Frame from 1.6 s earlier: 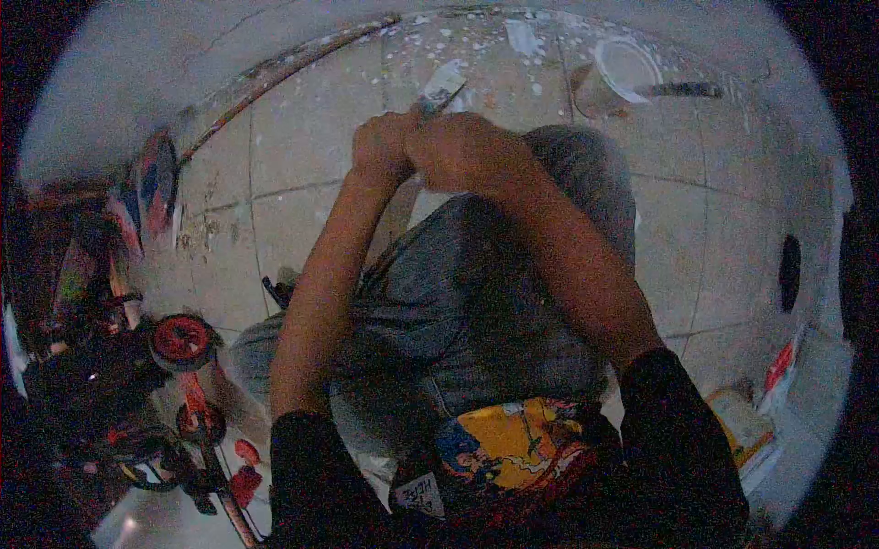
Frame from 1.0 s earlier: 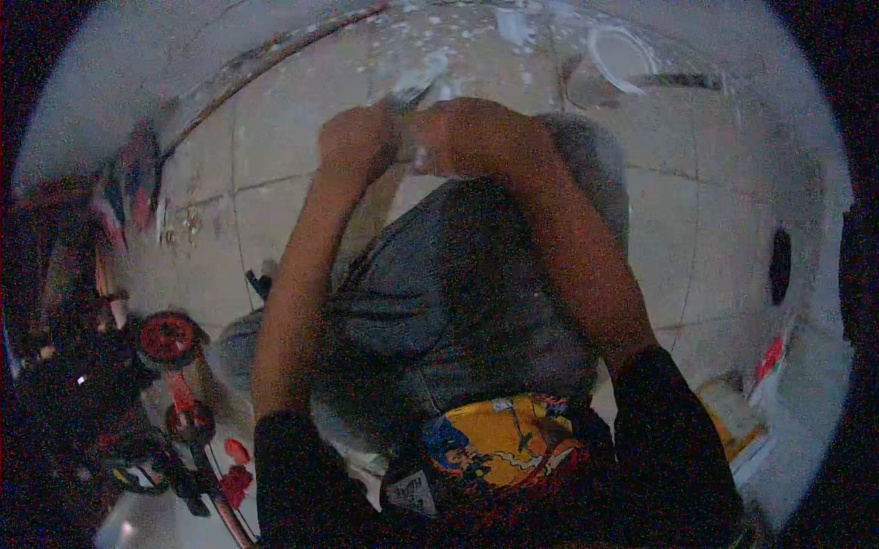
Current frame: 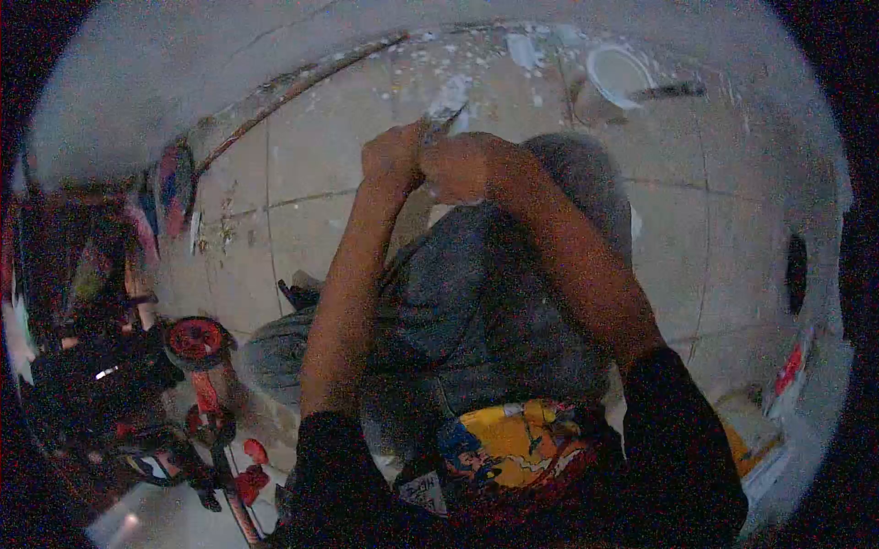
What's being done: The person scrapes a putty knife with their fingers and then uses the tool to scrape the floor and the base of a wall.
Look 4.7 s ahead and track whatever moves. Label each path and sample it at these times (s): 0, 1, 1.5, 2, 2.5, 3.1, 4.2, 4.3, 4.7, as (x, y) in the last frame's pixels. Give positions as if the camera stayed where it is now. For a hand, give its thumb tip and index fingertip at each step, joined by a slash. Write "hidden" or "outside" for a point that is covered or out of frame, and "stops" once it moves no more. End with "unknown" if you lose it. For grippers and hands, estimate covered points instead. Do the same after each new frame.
metal putty knife: (439, 122) (437, 137) (439, 125) (440, 136) (439, 133) (439, 138) (403, 136) (403, 133) (419, 137)
left hand: (429, 146)/(424, 124) (419, 181)/(407, 161) (424, 161)/(414, 134) (422, 158)/(414, 138) (428, 160)/(417, 145) (424, 168)/(417, 141) (395, 154)/(382, 146) (399, 158)/(383, 145) (412, 166)/(400, 140)
right hand: (442, 190)/(443, 169) (437, 191)/(435, 181) (431, 181)/(432, 174) (436, 181)/(439, 176) (429, 191)/(430, 185) (428, 186)/(428, 180) (416, 200)/(419, 195) stops

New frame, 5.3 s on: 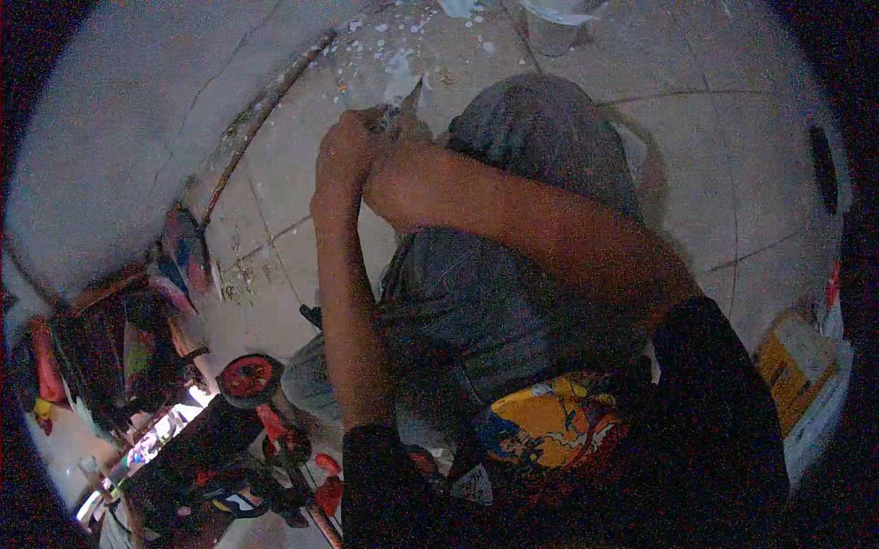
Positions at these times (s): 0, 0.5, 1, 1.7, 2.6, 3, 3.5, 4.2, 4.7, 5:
metal putty knife: (390, 113) (408, 110) (388, 138) (361, 179) (357, 174) (356, 171) (350, 194) (344, 219) (319, 222) (308, 226)
left hand: (398, 121)/(379, 108) (414, 118)/(388, 106) (360, 153)/(364, 151) (347, 226)/(349, 198) (371, 208)/(361, 193) (364, 212)/(360, 204) (351, 235)/(354, 214) (388, 227)/(391, 220) (356, 220)/(353, 216) (315, 241)/(315, 238)
right hand: (395, 198)/(397, 188) (413, 204)/(413, 197) (377, 163)/(368, 143) (370, 196)/(371, 184) (395, 187)/(382, 170) (378, 207)/(352, 181) (413, 180)/(408, 164) (354, 191)/(353, 177) (344, 203)/(334, 191) (335, 226)/(319, 218)

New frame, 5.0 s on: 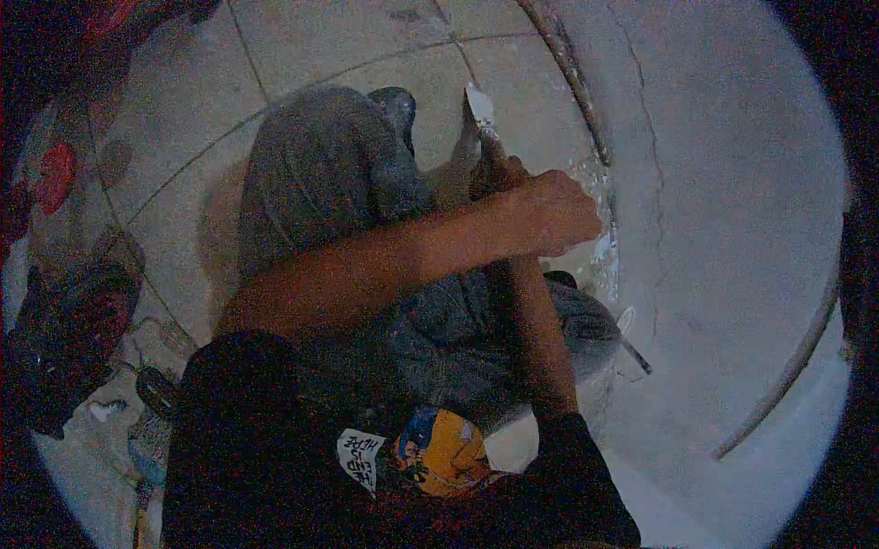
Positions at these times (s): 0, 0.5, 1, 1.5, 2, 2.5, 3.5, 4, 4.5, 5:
metal putty knife: (486, 130) (480, 131) (481, 116) (459, 118) (458, 116) (471, 103) (502, 171) (504, 164) (501, 157) (472, 147)
left hand: (564, 230)/(564, 229) (560, 226)/(562, 224) (562, 225)/(563, 224) (565, 214)/(564, 210) (564, 216)/(566, 210) (582, 204)/(584, 193) (578, 217)/(582, 206) (574, 221)/(579, 215) (575, 209)/(574, 199) (565, 169)/(563, 156)
right hand: (490, 170)/(496, 149) (472, 166)/(473, 139) (462, 134)/(466, 121) (437, 131)/(443, 131) (454, 135)/(453, 121) (457, 126)/(462, 129) (501, 232)/(522, 221) (505, 215)/(520, 208) (502, 206)/(517, 184) (483, 196)/(499, 169)

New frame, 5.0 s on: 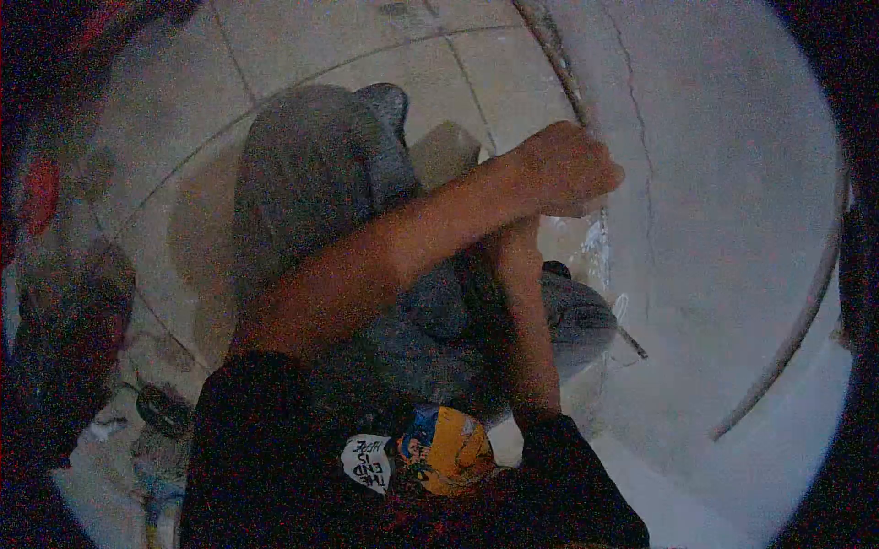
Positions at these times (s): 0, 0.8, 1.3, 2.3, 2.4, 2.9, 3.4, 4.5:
metal putty knife: (486, 156) (518, 205) (553, 195) (548, 206) (553, 204) (541, 223) (565, 221) (571, 204)
left hand: (587, 190)/(585, 179) (646, 125)/(634, 104) (596, 63)/(605, 82) (596, 63)/(605, 86) (595, 63)/(605, 88) (595, 58)/(604, 84) (599, 72)/(604, 99) (611, 68)/(616, 93)
right hand: (498, 203)/(511, 178) (491, 227)/(509, 217) (520, 215)/(531, 211) (519, 229)/(535, 221) (522, 231)/(539, 222) (524, 243)/(542, 232) (546, 238)/(566, 233) (552, 225)/(572, 215)

